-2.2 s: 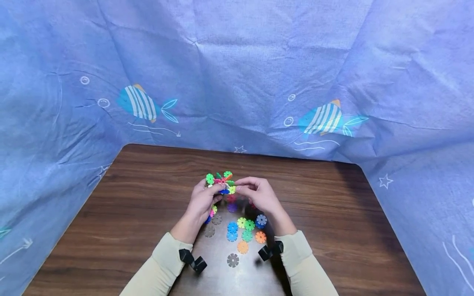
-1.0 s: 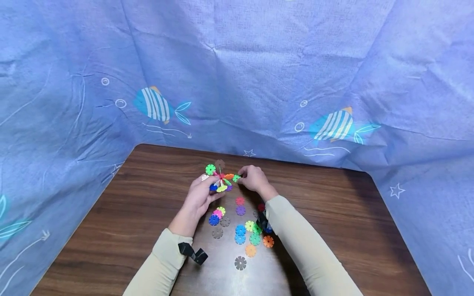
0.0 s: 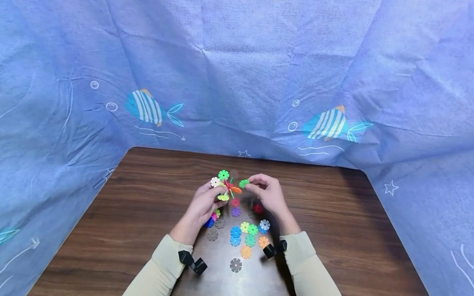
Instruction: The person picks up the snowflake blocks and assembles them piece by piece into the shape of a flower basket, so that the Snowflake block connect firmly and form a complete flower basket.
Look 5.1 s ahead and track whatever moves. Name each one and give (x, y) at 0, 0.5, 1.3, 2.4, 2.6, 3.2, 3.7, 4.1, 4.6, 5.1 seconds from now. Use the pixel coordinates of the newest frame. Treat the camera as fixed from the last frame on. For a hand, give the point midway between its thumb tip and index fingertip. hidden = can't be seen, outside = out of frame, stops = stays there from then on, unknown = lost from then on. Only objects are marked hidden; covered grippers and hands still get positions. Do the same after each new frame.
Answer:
multicolored snowflake block basket assembly: (227, 187) (230, 188) (231, 189) (231, 189) (230, 189) (221, 182) (208, 176) (212, 177) (223, 186) (230, 190)
green snowflake block: (244, 183) (242, 187) (241, 186) (239, 185) (238, 185) (231, 179) (215, 170) (219, 171) (231, 179) (238, 185)
purple snowflake block: hidden hidden hidden hidden hidden hidden (221, 189) (226, 185) (245, 179) (244, 180)
left hand: (227, 187) (229, 189) (231, 190) (230, 189) (230, 189) (221, 182) (206, 174) (210, 176) (223, 184) (231, 189)
right hand: (247, 185) (245, 187) (244, 187) (242, 188) (242, 188) (244, 188) (221, 187) (226, 186) (245, 178) (248, 180)

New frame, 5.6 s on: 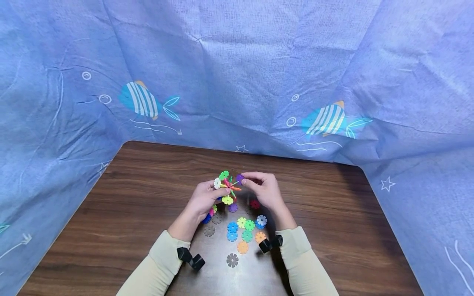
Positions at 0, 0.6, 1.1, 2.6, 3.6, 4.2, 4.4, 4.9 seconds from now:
purple snowflake block: (240, 178) (239, 180) (236, 177) (230, 172) (235, 176) stops
red snowflake block: (255, 204) (255, 204) (255, 204) (245, 177) (241, 182) stops

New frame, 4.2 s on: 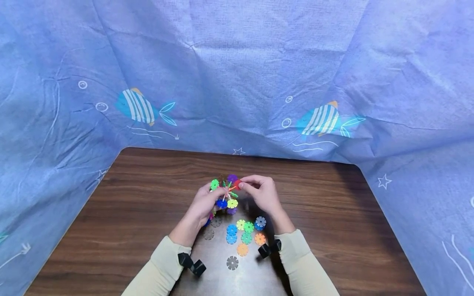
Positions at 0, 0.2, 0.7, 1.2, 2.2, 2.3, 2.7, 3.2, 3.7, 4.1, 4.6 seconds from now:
multicolored snowflake block basket assembly: (227, 192) (230, 193) (230, 192) (219, 182) (222, 184) (223, 185) (225, 187) (227, 189) (229, 192) (226, 188) (227, 186)
green snowflake block: (230, 185) (233, 186) (231, 184) (218, 175) (221, 177) (222, 178) (224, 180) (227, 182) (228, 184) (225, 180) (225, 181)
purple snowflake block: (233, 178) (234, 178) (231, 178) (217, 168) (220, 171) (221, 172) (224, 173) (227, 175) (228, 178) (224, 174) (224, 174)
red snowflake block: (238, 184) (239, 183) (239, 182) (227, 171) (230, 174) (230, 174) (233, 175) (236, 178) (237, 181) (234, 176) (234, 176)
brown snowflake block: hidden hidden hidden (250, 203) (245, 184) (245, 185) (242, 184) stops
left hand: (226, 189) (225, 190) (227, 193) (213, 182) (218, 185) (219, 185) (218, 186) (227, 191) (230, 194) (226, 191) (224, 186)
right hand: (239, 184) (242, 183) (244, 183) (248, 201) (249, 187) (248, 185) (244, 183) (242, 185) (241, 187) (243, 184) (241, 188)

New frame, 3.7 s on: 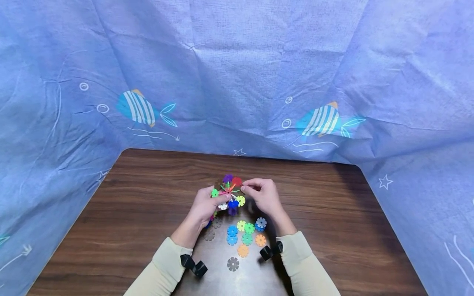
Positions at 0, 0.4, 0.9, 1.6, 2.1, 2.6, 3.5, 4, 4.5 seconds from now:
multicolored snowflake block basket assembly: (229, 192) (226, 188) (227, 187) (232, 188) (233, 186) stops
green snowflake block: (228, 185) (226, 181) (226, 182) (232, 182) (233, 180) hidden hidden hidden (234, 218)
purple snowflake block: (228, 178) (225, 175) (224, 175) (231, 175) (233, 174) (233, 176) hidden hidden (237, 214)
red snowflake block: (237, 182) (234, 177) (234, 176) (240, 178) (242, 176) (244, 178) hidden hidden (244, 194)
left hand: (230, 194) (226, 191) (224, 186) (224, 185) (221, 184) (221, 181) (222, 180) (227, 183) (228, 183)

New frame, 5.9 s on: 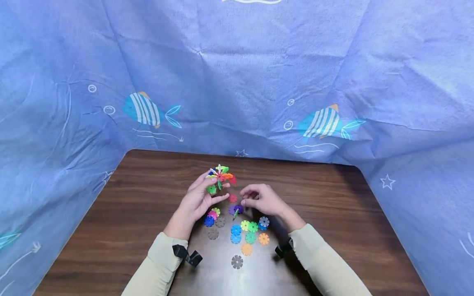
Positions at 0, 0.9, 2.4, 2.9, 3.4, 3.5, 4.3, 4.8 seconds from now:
multicolored snowflake block basket assembly: (221, 178) (221, 181) (228, 186) (231, 188) (233, 187) (233, 188) (229, 190) (227, 189)
green snowflake block: (236, 215) (236, 187) (236, 189) (240, 190) (242, 189) (242, 189) (238, 187) (235, 187)
purple snowflake block: (238, 210) (240, 196) hidden hidden hidden hidden (242, 191) (238, 190)
left hand: (215, 174) (217, 177) (225, 183) (224, 185) (223, 181) stops
right hand: (240, 200) (240, 189) (240, 188) (244, 186) (245, 188) (245, 189) (246, 189) (262, 217)

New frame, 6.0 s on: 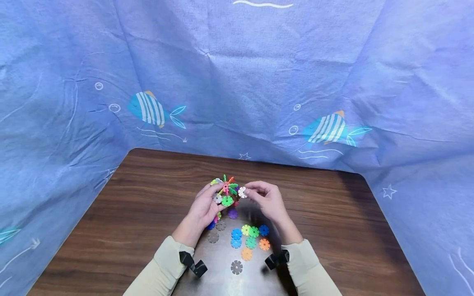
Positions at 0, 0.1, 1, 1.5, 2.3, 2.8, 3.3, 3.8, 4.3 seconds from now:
multicolored snowflake block basket assembly: (225, 190) (225, 190) (229, 191) (229, 190) (230, 190) (231, 191) (235, 190) (238, 195) (237, 194)
green snowflake block: (233, 187) (233, 187) (236, 189) (236, 188) (238, 187) (238, 187) (242, 183) stops
white snowflake block: (243, 192) (242, 192) (242, 196) (244, 192) (243, 195) (244, 195) (249, 191) stops
left hand: (222, 182) (222, 182) (225, 183) (225, 184) (227, 184) (228, 185) (230, 184) (235, 191) (233, 189)

